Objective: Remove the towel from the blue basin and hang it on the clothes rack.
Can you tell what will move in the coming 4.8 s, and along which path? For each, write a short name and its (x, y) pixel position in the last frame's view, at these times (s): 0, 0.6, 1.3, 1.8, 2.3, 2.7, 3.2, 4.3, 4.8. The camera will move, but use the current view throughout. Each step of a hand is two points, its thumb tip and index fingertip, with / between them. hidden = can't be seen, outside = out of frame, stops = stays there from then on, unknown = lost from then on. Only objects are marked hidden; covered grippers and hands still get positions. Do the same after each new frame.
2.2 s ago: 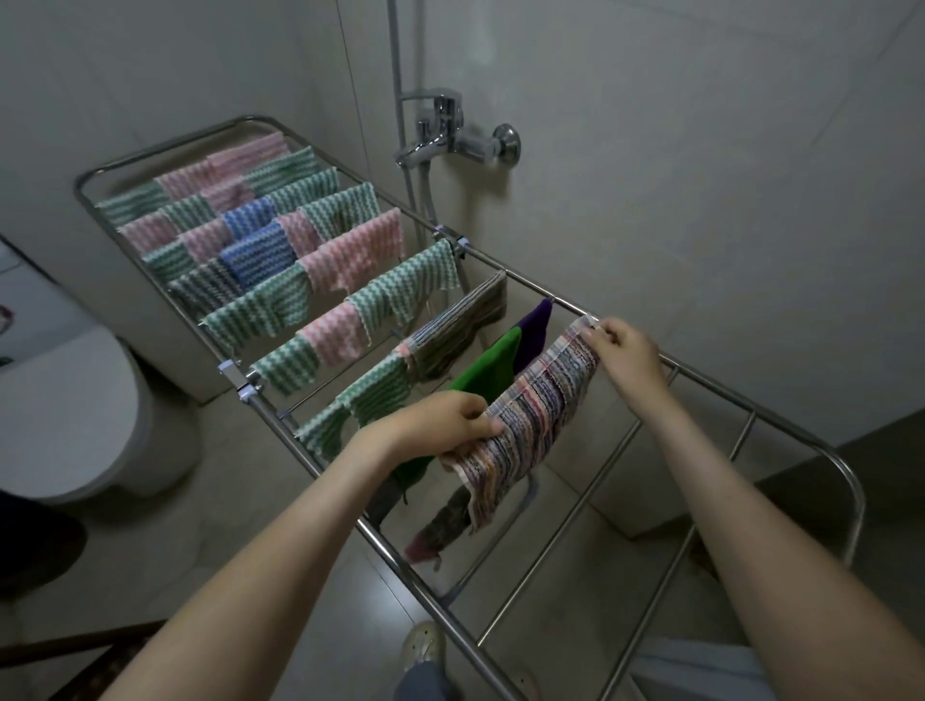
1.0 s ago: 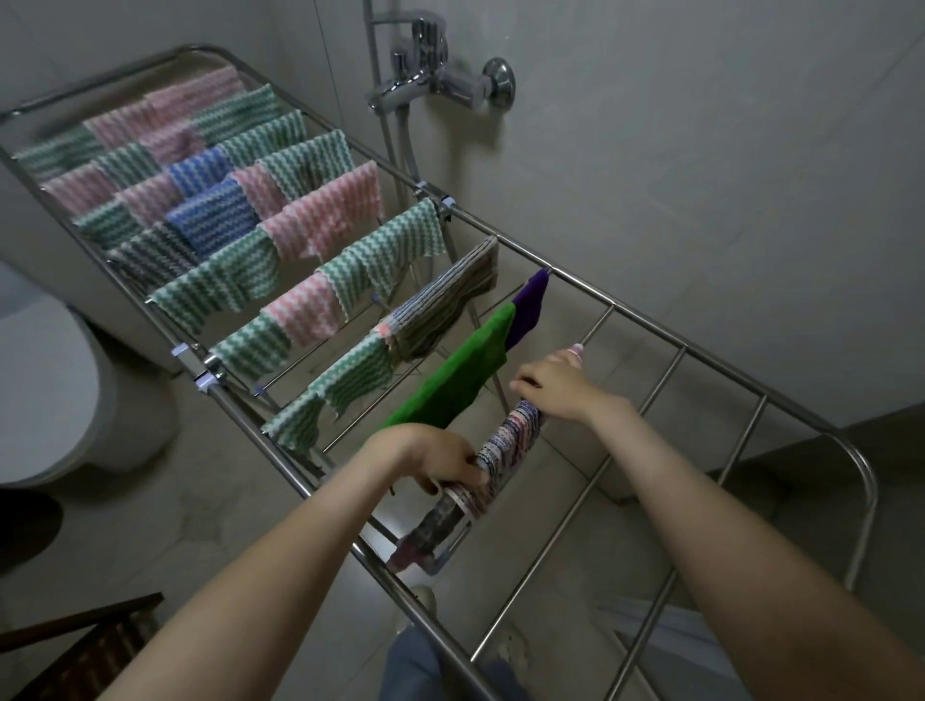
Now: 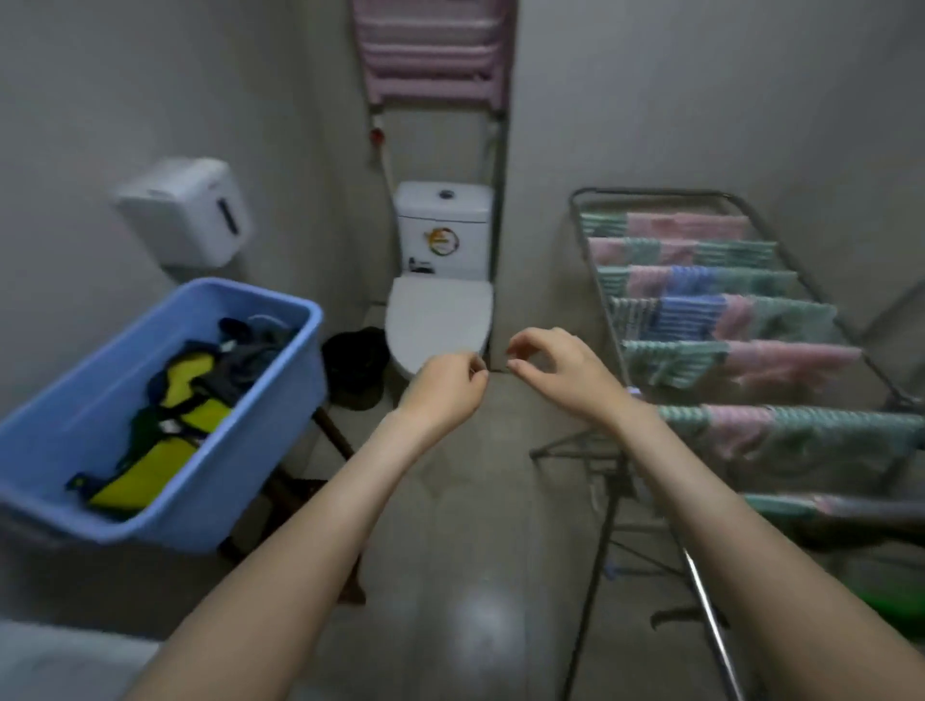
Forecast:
pink and white zigzag cloth: hidden (156, 415) (160, 433) (91, 353) (121, 320) (291, 276) (549, 302) outside outside
left hand: (483, 368)/(484, 369) (120, 423)/(132, 428) (90, 444)/(98, 451) (111, 371)/(110, 378) (129, 320)/(110, 320) (321, 295)/(302, 302) (523, 318)/(510, 320) outside outside
right hand: (512, 366)/(510, 358) (191, 361)/(171, 364) (157, 428)/(159, 429) (65, 309)/(60, 305) (132, 265)/(118, 265) (336, 240)/(325, 234) (599, 273)/(587, 270) outside outside

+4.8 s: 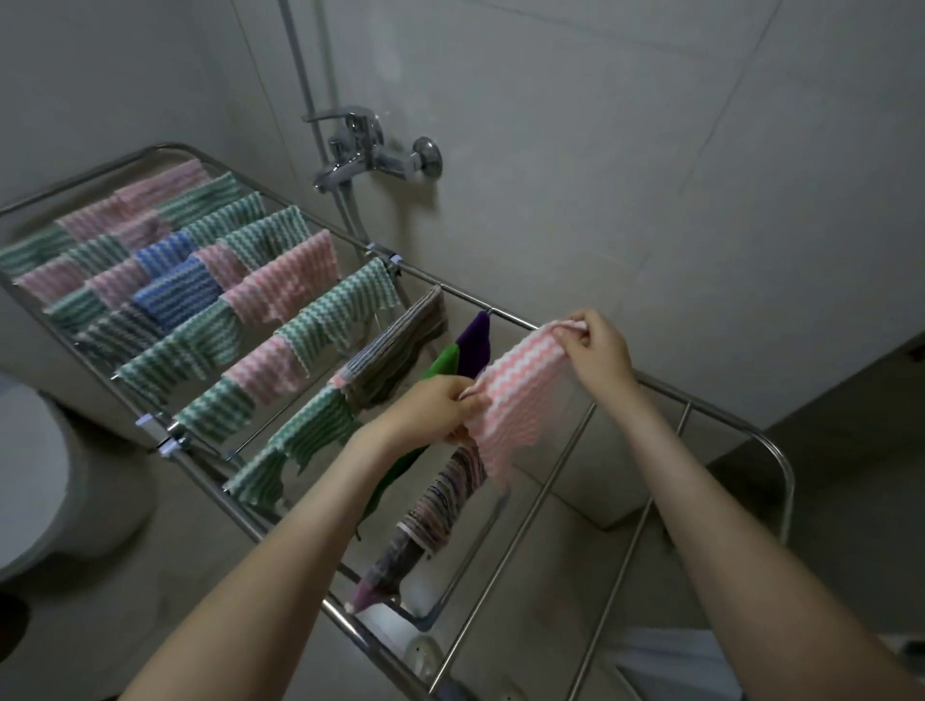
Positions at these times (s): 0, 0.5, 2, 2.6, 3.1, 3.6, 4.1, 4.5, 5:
pink and white zigzag cloth: (516, 397) (485, 384) (462, 433) stops
left hand: (490, 393)/(477, 414) (453, 393)/(449, 406) (36, 511)/(56, 506) outside outside outside unknown
right hand: (555, 329)/(561, 326) (517, 353)/(529, 311) (94, 482)/(75, 462) outside outside outside unknown

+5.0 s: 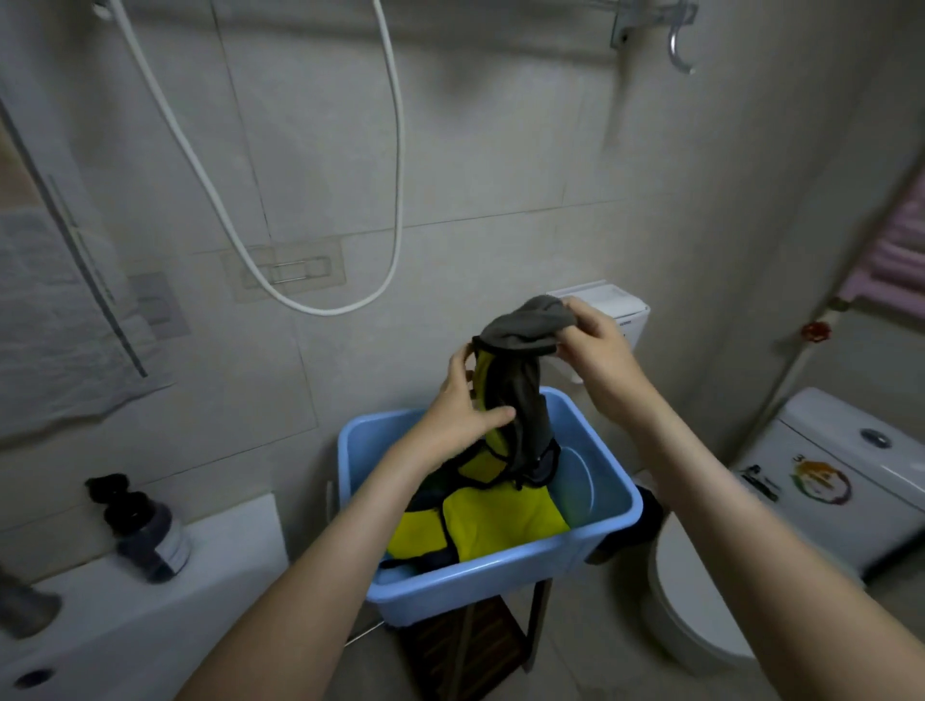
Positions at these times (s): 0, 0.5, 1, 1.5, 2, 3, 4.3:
lime green and gray towel: (513, 390) (612, 461) outside hidden hidden hidden hidden
left hand: (510, 407)/(478, 350) (638, 420)/(637, 399) outside unknown
right hand: (547, 324)/(534, 325) (693, 429)/(739, 354) outside unknown

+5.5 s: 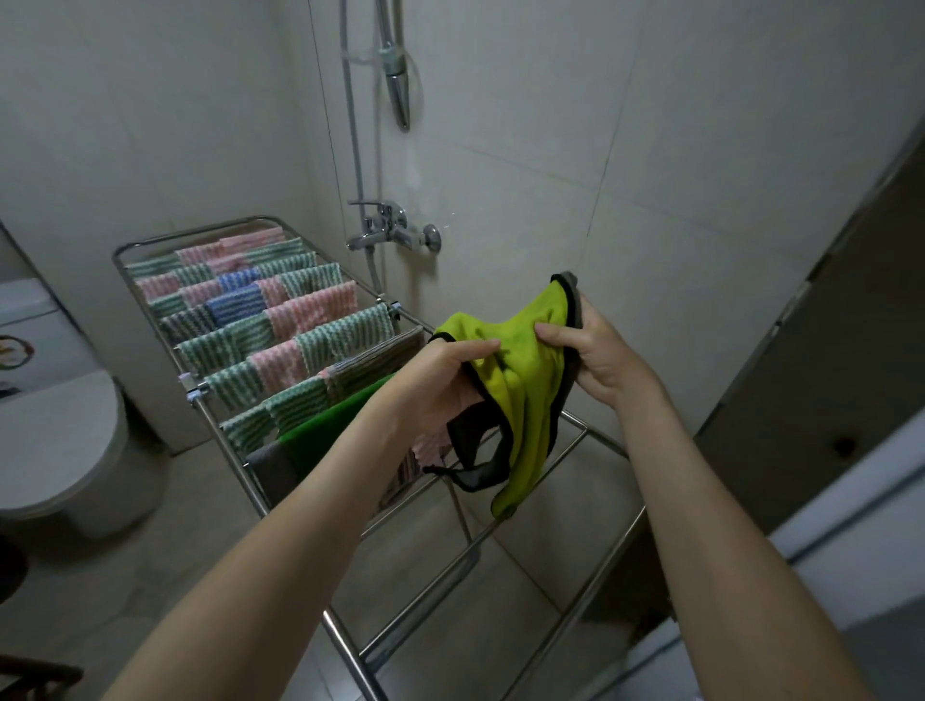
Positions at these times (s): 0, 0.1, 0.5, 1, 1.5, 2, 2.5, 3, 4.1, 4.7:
lime green and gray towel: (517, 383) (505, 394) (479, 415) (484, 420) (422, 476) (394, 533) (403, 516) (413, 516) (406, 528) (400, 535)
left hand: (502, 348)/(525, 344) (492, 355)/(511, 351) (445, 362)/(468, 362) (447, 372)/(465, 363) (371, 462)/(389, 449) (321, 534)/(322, 501) (327, 537)/(318, 536) (337, 549)/(335, 552) (405, 499)/(399, 507) (399, 496)/(386, 512)
right hand: (528, 331)/(536, 294) (523, 334)/(532, 297) (505, 335)/(504, 307) (512, 332)/(513, 309) (476, 413)/(451, 392) (421, 441)/(413, 450) (419, 441)/(420, 463) (470, 442)/(475, 456) (476, 450)/(498, 439) (442, 457)/(447, 458)

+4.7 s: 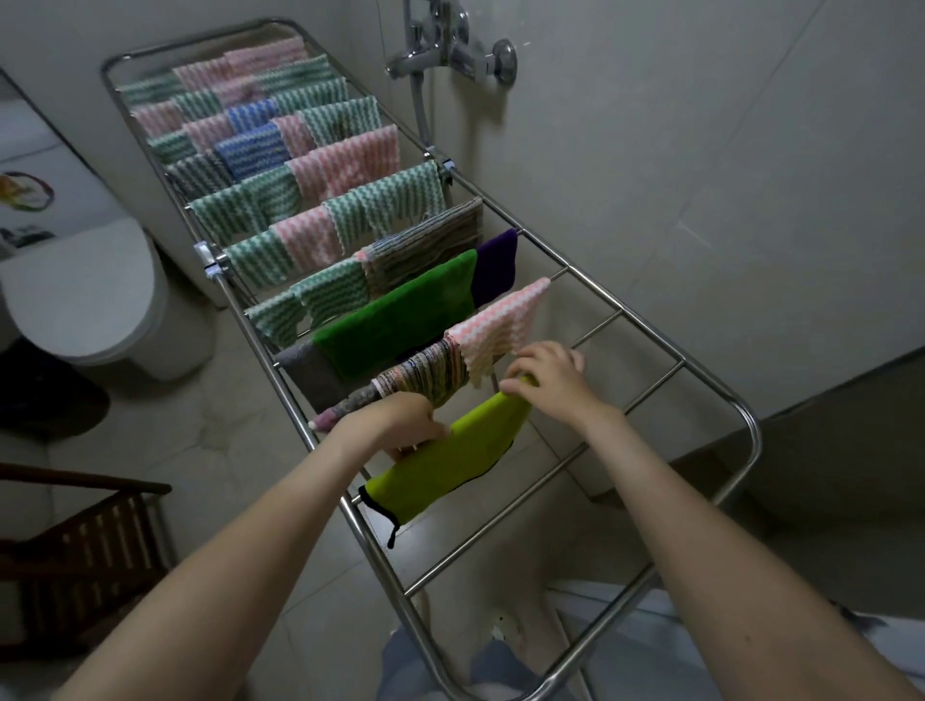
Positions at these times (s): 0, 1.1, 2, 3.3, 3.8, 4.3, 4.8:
lime green and gray towel: (448, 463) hidden hidden hidden hidden hidden (401, 486)
left hand: (449, 424)/(433, 437) outside outside outside outside outside outside/(22, 263)
right hand: (501, 379)/(505, 377) outside outside outside outside outside (166, 201)/(90, 202)

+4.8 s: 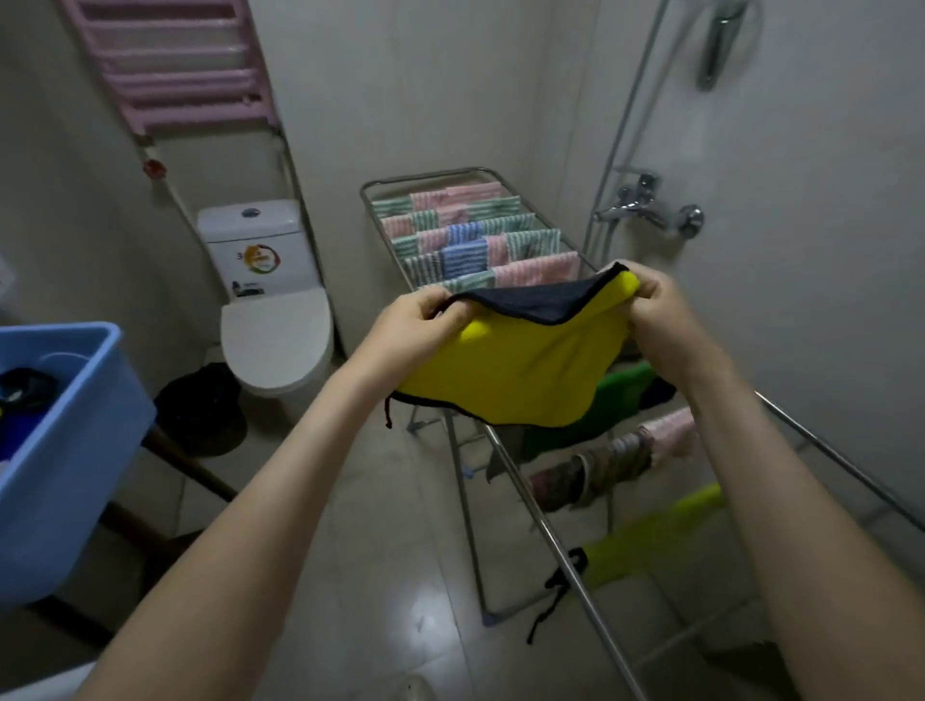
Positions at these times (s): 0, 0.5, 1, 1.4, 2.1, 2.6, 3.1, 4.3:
yellow and dark gray towel: (520, 358) (840, 511) (807, 480) (831, 497) (813, 524) (744, 483) (710, 498) (723, 502)
left hand: (481, 300)/(470, 319) (694, 409)/(691, 421) (754, 463)/(752, 470) (766, 489)/(781, 504) (721, 478)/(728, 486) (665, 452)/(648, 455) (615, 479)/(607, 483) (692, 512)/(671, 506)
right hand: (591, 298)/(582, 294) (872, 407)/(854, 383) (866, 464)/(854, 446) (868, 448)/(871, 455) (834, 460)/(822, 464) (774, 427)/(764, 425) (757, 435)/(771, 431) (744, 472)/(738, 463)

